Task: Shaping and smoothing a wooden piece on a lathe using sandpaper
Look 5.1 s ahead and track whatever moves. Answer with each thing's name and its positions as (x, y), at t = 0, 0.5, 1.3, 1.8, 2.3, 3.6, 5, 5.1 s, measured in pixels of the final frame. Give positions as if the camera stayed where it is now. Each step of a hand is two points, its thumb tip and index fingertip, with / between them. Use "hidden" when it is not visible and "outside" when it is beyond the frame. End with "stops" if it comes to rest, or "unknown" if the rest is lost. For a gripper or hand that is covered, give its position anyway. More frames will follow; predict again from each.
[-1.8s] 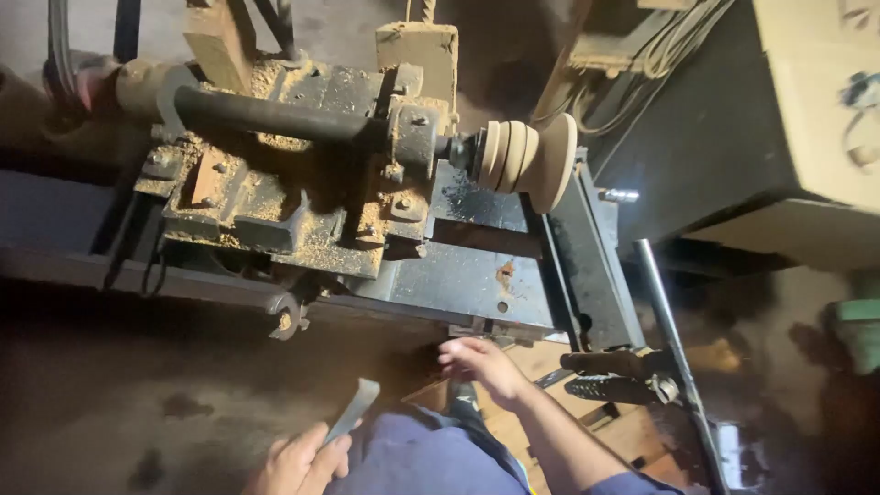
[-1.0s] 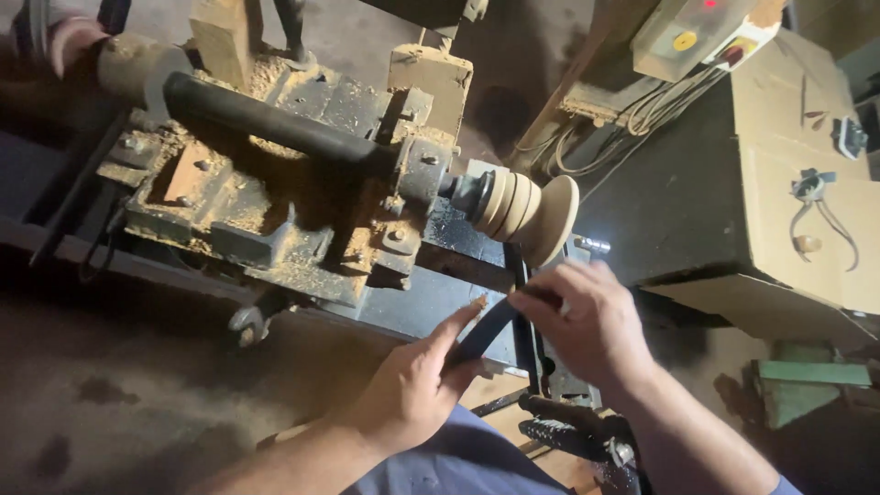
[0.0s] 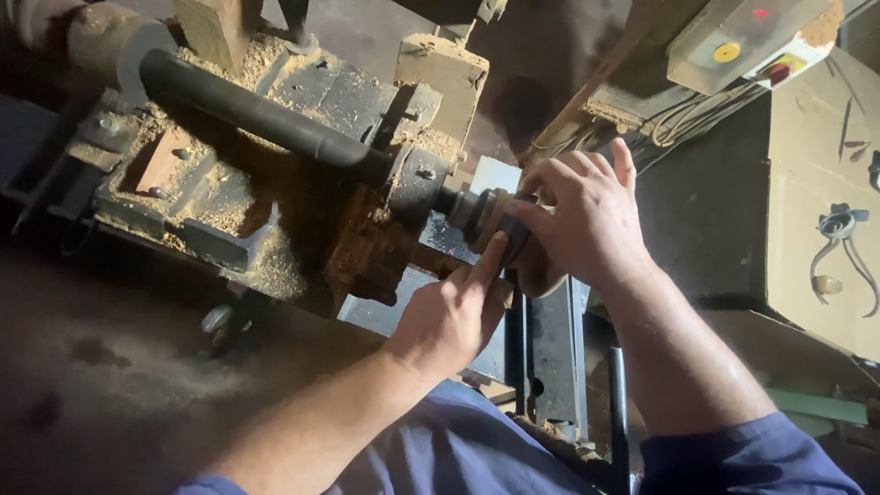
blue sandpaper strip: (512, 237) (531, 240) (546, 240) (550, 238) (526, 243) (544, 235) (515, 306) (523, 280)
left hand: (501, 291)/(500, 238) (518, 294)/(524, 243) (529, 288)/(543, 251) (535, 281)/(553, 246) (524, 297)/(524, 237) (516, 286)/(532, 243) (495, 362)/(498, 304) (488, 322)/(517, 288)
right hand: (506, 211)/(526, 195) (532, 207)/(541, 204) (540, 219)/(555, 205) (545, 215)/(565, 205) (541, 214)/(542, 200) (546, 220)/(551, 204) (542, 406)/(543, 366) (525, 397)/(543, 318)

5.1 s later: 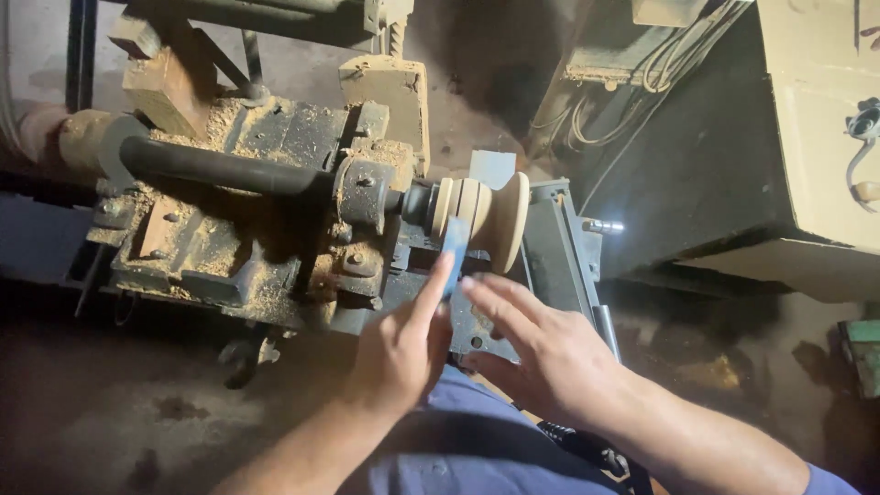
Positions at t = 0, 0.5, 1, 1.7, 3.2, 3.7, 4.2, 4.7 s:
blue sandpaper strip: (452, 254) (478, 220) (486, 236) (489, 215) (460, 221) (456, 210) (453, 222) (448, 225)
left hand: (434, 301)/(440, 262) (478, 302)/(474, 243) (478, 279)/(466, 223) (477, 258)/(481, 214) (463, 266)/(453, 207) (447, 265)/(440, 225) (459, 276)/(445, 226) (451, 285)/(445, 237)
right hand: (468, 363)/(465, 285) (427, 324)/(455, 228) (492, 262)/(457, 175) (481, 198)/(486, 171) (463, 196)/(471, 172) (442, 209)/(442, 153) (440, 211)/(439, 191) (440, 214)/(438, 197)

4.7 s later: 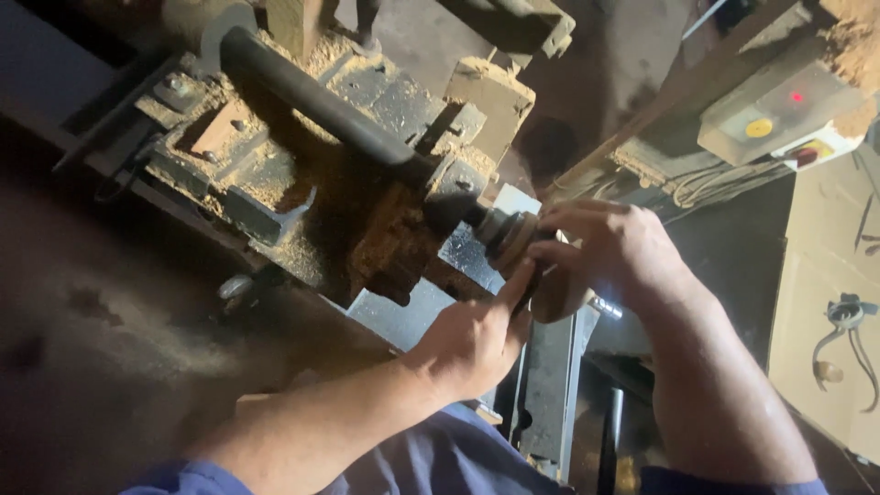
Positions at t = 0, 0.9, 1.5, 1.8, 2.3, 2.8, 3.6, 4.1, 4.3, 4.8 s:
blue sandpaper strip: (540, 264) (527, 246) (531, 251) (546, 362) (532, 347) (576, 403) (547, 379) (562, 378) (577, 382) (538, 322)
left hand: (523, 322)/(528, 272) (487, 316)/(505, 265) (492, 323)/(509, 277) (512, 412)/(520, 356) (523, 346)/(516, 351) (564, 413)/(569, 396) (547, 385)/(532, 400) (564, 415)/(588, 390) (585, 430)/(601, 369) (542, 337)/(534, 344)
right hand: (537, 250)/(539, 232) (522, 251)/(528, 222) (525, 257)/(527, 230) (578, 352)/(599, 307) (564, 423)/(591, 373) (580, 427)/(588, 430) (559, 429)/(551, 440) (536, 416)/(540, 427) (545, 424)/(533, 441) (515, 418)/(507, 413)

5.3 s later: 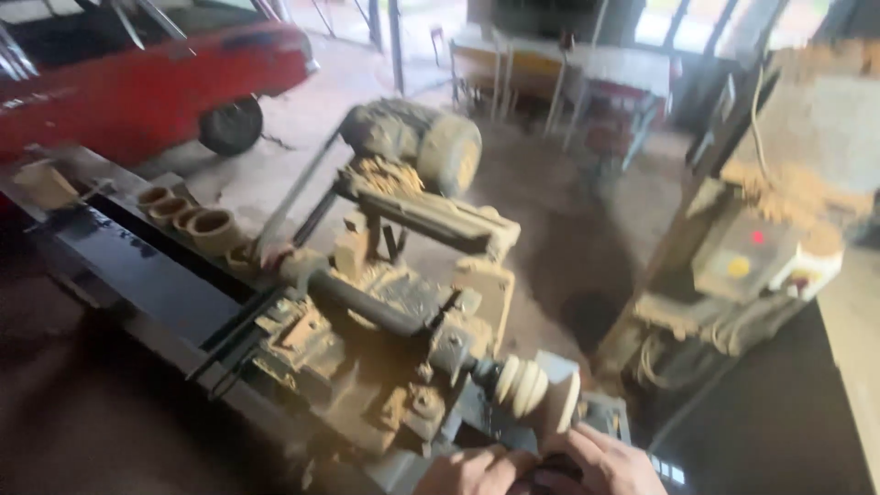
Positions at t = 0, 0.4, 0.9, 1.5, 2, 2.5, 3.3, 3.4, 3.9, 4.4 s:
blue sandpaper strip: (553, 470) (524, 419) (523, 414) (508, 387) (512, 384) stops
left hand: (538, 477)/(534, 469) (498, 456)/(502, 421) (491, 455)/(492, 432) (498, 427)/(495, 403) (506, 434)/(504, 401) (490, 419)/(497, 389) (501, 411)/(497, 403) (501, 413)/(495, 406) (501, 413)/(499, 408) (494, 405)/(492, 404)
right hand: (534, 477)/(540, 456) (524, 416)/(542, 418) (527, 414)/(531, 397) (515, 370)/(518, 360) (512, 370)/(515, 360) (511, 366)/(517, 355) (522, 360)/(526, 344) stops

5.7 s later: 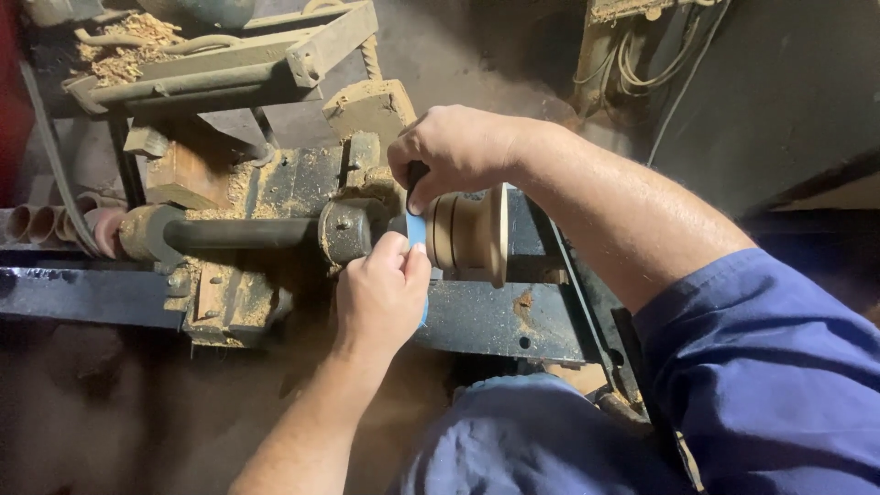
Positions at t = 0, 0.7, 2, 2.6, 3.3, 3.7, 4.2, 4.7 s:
blue sandpaper strip: (415, 230) (416, 234) (416, 293) (417, 295) (399, 267) (432, 250) (414, 249) (416, 249)
left hand: (413, 249)/(405, 273) (408, 254)/(405, 277) (413, 353)/(407, 311) (419, 347)/(397, 288) (407, 322)/(373, 291) (463, 290)/(437, 257) (423, 311)/(408, 266) (427, 319)/(403, 268)
right hand: (412, 213)/(411, 185) (412, 216)/(413, 190) (432, 412)/(410, 335) (437, 403)/(410, 336) (420, 244)/(420, 216) (410, 210)/(425, 211) (401, 222)/(425, 196) (403, 226)/(424, 199)

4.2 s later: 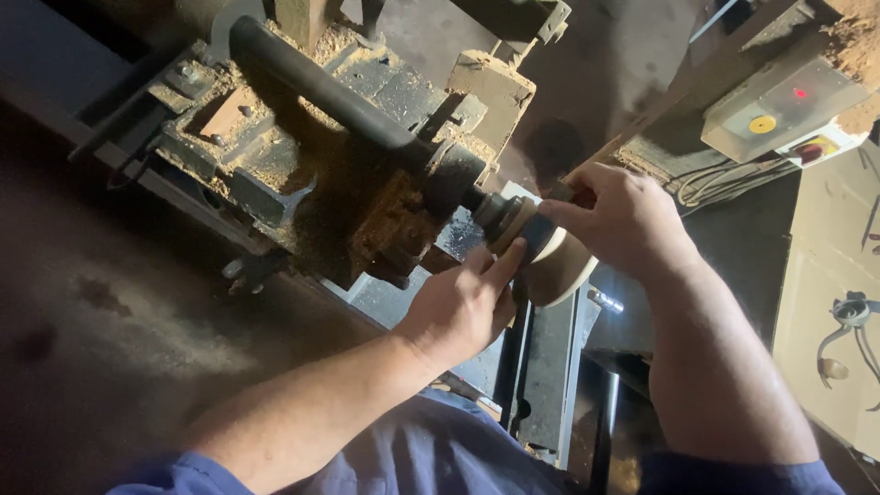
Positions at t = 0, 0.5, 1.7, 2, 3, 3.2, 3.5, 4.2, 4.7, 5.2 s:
blue sandpaper strip: (535, 234) (531, 235) (532, 231) (533, 232) (519, 222) (517, 222) (518, 219) (535, 230) (541, 231) (564, 236)
left hand: (503, 288)/(520, 245) (498, 297)/(513, 243) (504, 277)/(515, 244) (506, 276)/(517, 246) (493, 264)/(507, 233) (490, 267)/(505, 232) (493, 268)/(507, 232) (505, 283)/(516, 245) (515, 280)/(526, 242) (536, 283)/(557, 249)
right hand: (549, 207)/(568, 201) (538, 210)/(553, 200) (527, 209)/(548, 205) (528, 209)/(551, 206) (525, 198)/(539, 193) (525, 201)/(541, 197) (527, 199)/(543, 197) (530, 205)/(555, 206) (536, 201)/(559, 206) (562, 212)/(570, 207)

